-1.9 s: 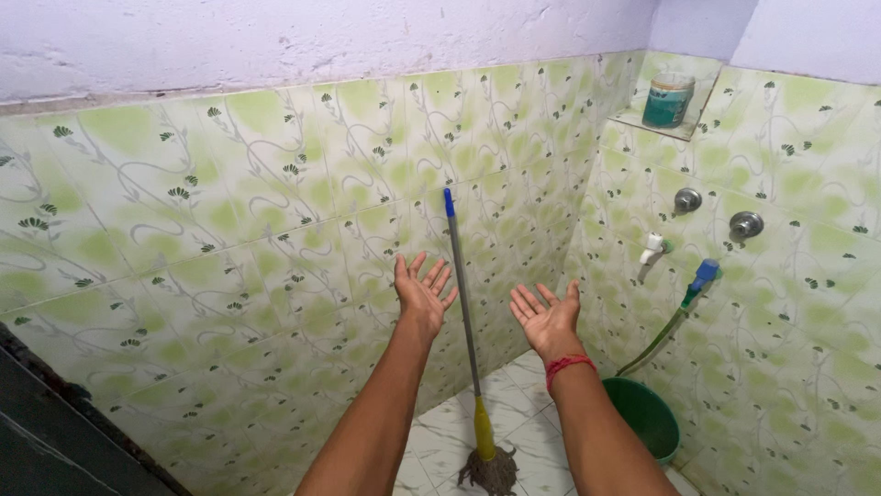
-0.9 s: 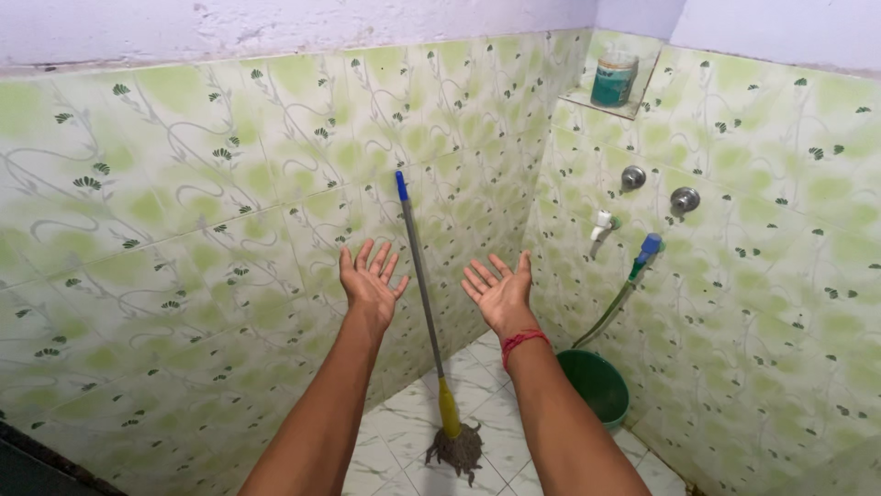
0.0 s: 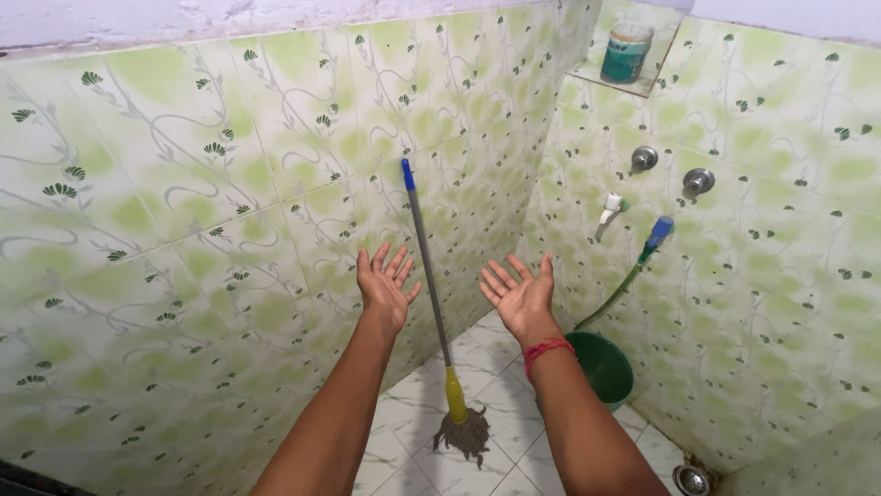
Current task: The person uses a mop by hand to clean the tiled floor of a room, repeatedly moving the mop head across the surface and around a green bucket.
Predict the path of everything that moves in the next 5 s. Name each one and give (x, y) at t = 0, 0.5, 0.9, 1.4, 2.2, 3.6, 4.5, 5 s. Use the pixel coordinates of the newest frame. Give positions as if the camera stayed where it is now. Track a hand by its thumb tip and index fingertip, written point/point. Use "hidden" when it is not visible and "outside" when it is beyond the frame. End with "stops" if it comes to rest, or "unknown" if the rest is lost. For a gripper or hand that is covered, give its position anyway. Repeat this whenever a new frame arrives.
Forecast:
string mop with grey pole, blue grip and yellow collar: (436, 313) (436, 313) (436, 313) (436, 313) (417, 299) (437, 325) (491, 364) (482, 346)
left hand: (361, 249)/(388, 241) (366, 230)/(392, 229) (367, 211)/(391, 213) (353, 192)/(372, 197) (383, 188)/(393, 194) (454, 247)/(462, 257) (523, 327)/(534, 331) (521, 295)/(528, 300)
right hand: (550, 253)/(508, 256) (526, 241)/(491, 246) (499, 220)/(466, 227) (466, 190)/(438, 203) (404, 185)/(395, 193) (470, 209)/(470, 226) (528, 319)/(530, 334) (517, 292)/(516, 294)

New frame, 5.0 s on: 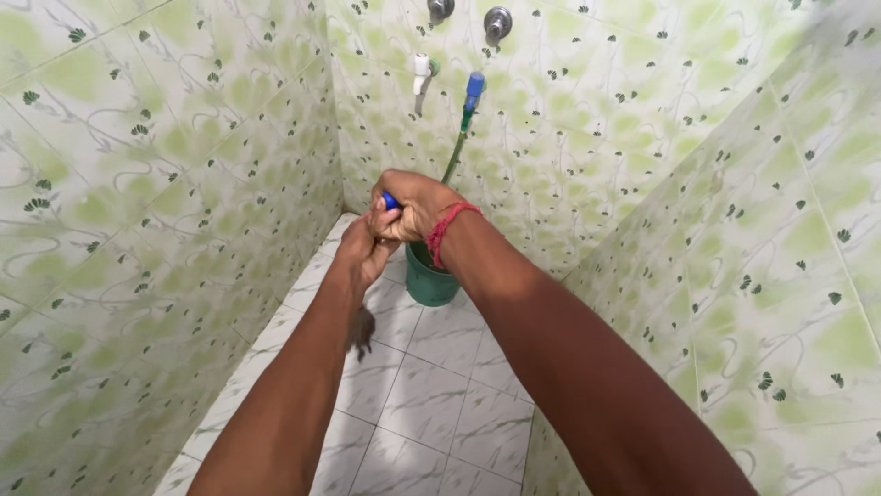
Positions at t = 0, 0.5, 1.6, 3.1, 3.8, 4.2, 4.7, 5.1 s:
string mop with grey pole, blue grip and yellow collar: (368, 271) (356, 277) (355, 298) (361, 295) (366, 254) (363, 247) (371, 265) (384, 294)
left hand: (384, 203)/(394, 205) (362, 240)/(374, 236) (373, 298)/(382, 300) (365, 301)/(370, 294) (373, 261)/(373, 256) (373, 251)/(376, 251) (375, 272)/(375, 269) (391, 303)/(388, 300)
right hand: (373, 203)/(372, 207) (353, 245)/(353, 244) (371, 333)/(374, 331) (375, 305)/(375, 288) (382, 257)/(387, 240) (387, 236)/(386, 226) (386, 266)/(388, 253) (406, 300)/(409, 286)

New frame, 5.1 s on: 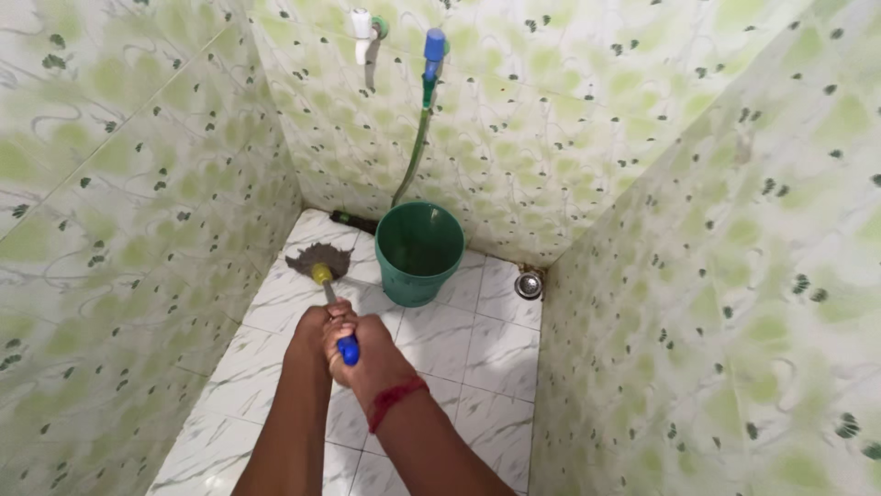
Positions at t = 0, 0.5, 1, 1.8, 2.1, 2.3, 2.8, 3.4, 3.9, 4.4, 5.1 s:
string mop with grey pole, blue grip and yellow collar: (332, 300) (358, 303) (349, 277) (349, 249) (332, 263) (312, 275) (291, 292) (296, 289) (285, 309) (281, 334) (257, 354)
left hand: (342, 309)/(337, 305) (365, 303)/(366, 301) (358, 289)/(357, 287) (321, 266)/(330, 269) (310, 274)/(325, 285) (295, 295)/(295, 289) (253, 317)/(254, 307) (266, 318)/(274, 306) (259, 330)/(269, 323) (261, 355)/(267, 352) (233, 370)/(241, 371)
right hand: (340, 318)/(342, 303) (370, 313)/(369, 299) (355, 298)/(361, 283) (356, 249)/(349, 259) (344, 258)/(333, 279) (324, 270)/(316, 297) (285, 297)/(284, 302) (295, 283)/(290, 291) (292, 285)/(278, 295) (291, 306)/(277, 315) (263, 327)/(247, 339)

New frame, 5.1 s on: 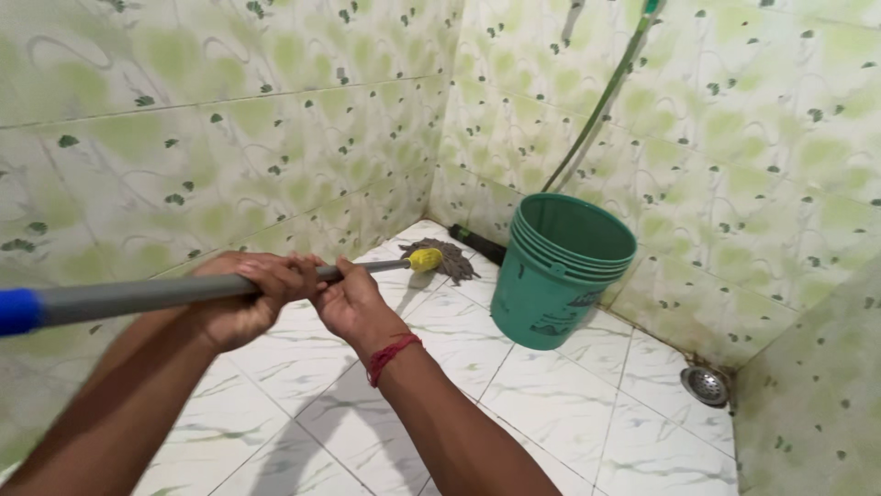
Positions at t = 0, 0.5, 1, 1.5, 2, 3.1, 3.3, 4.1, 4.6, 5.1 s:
string mop with grey pole, blue grip and yellow collar: (325, 273) (340, 264) (287, 247) (294, 242) (282, 226) (264, 254) (313, 269) (247, 247) (317, 269) (291, 262)
left hand: (285, 258)/(300, 258) (304, 244)/(309, 245) (219, 219)/(260, 240) (249, 223)/(266, 240) (247, 202)/(260, 211) (178, 204)/(189, 227) (264, 243)/(267, 268) (152, 182)/(173, 224) (274, 245)/(278, 276) (237, 226)/(247, 257)
right hand: (342, 258)/(314, 260) (352, 249)/(328, 251) (309, 231)/(283, 238) (328, 230)/(298, 241) (287, 259)/(326, 228) (285, 269)/(290, 251) (327, 278)/(332, 259) (263, 259)/(269, 251) (350, 252)/(347, 255) (322, 255)/(316, 253)

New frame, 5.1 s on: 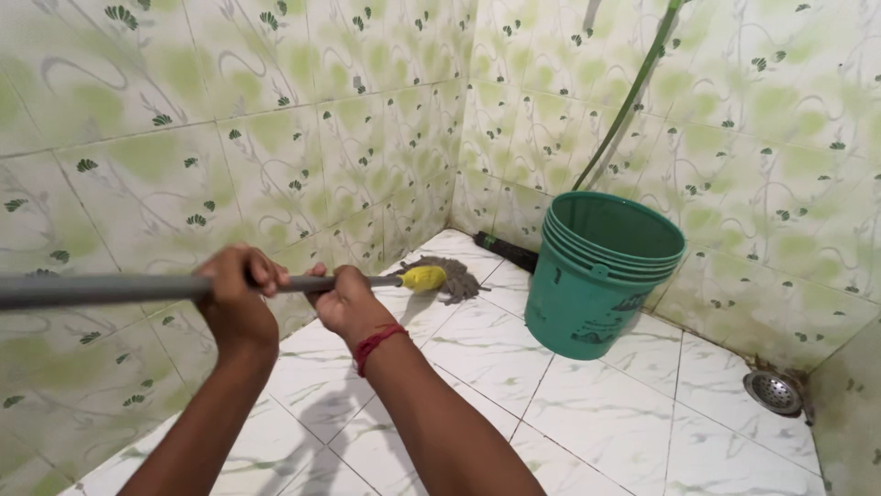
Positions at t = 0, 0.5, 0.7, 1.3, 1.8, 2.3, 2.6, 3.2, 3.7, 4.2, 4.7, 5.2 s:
string mop with grey pole, blue grip and yellow collar: (303, 284) (317, 278) (323, 277) (383, 310) (336, 334) (419, 317) (364, 321) (398, 309) (407, 321) (405, 325) (397, 325) (396, 336)
left hand: (236, 246)/(248, 280) (261, 245)/(275, 274) (282, 260)/(285, 255) (377, 313)/(385, 321) (319, 334)/(321, 354) (426, 317)/(435, 328) (352, 324)/(365, 327) (407, 312)/(404, 314) (401, 321)/(396, 326) (406, 326)/(405, 340) (395, 327)/(386, 338) (392, 332)/(388, 346)
right hand: (337, 274)/(331, 273) (345, 261)/(347, 263) (345, 261)/(345, 264) (397, 276)/(399, 283) (354, 310)/(353, 311) (424, 291)/(424, 297) (379, 305)/(373, 308) (418, 283)/(411, 289) (427, 302)/(416, 303) (417, 295)/(418, 301) (427, 297)/(415, 304) (429, 309)/(417, 309)

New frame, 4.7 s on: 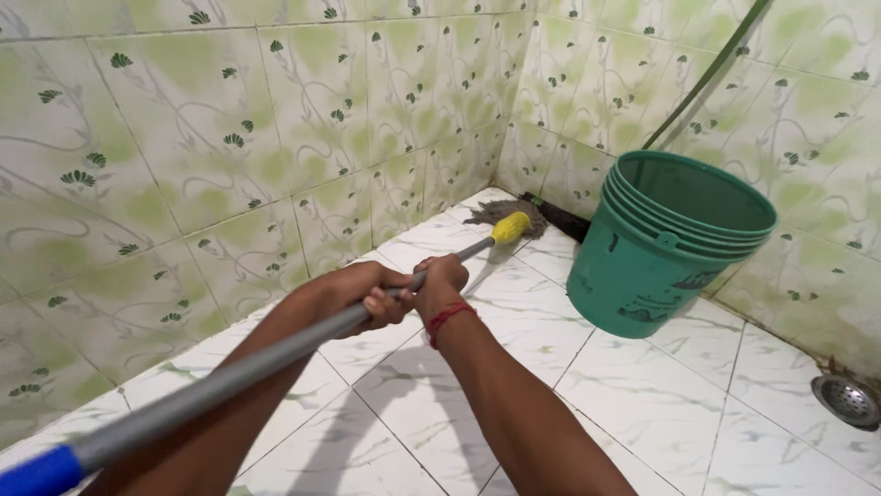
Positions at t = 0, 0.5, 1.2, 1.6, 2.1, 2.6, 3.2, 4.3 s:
string mop with grey pole, blue grip and yellow collar: (416, 281) (414, 292) (435, 271) (423, 244) (418, 251) (423, 240) (401, 251) (486, 261)
left hand: (412, 280)/(401, 291) (407, 285)/(403, 299) (444, 281)/(444, 262) (414, 232)/(412, 235) (401, 234)/(409, 243) (421, 230)/(420, 227) (369, 226)/(373, 235) (495, 264)/(500, 257)
right hand: (450, 257)/(438, 262) (451, 269)/(439, 267) (444, 253)/(445, 258) (440, 245)/(435, 248) (436, 236)/(426, 236) (431, 229)/(416, 229) (434, 244)/(418, 246) (495, 245)/(482, 244)

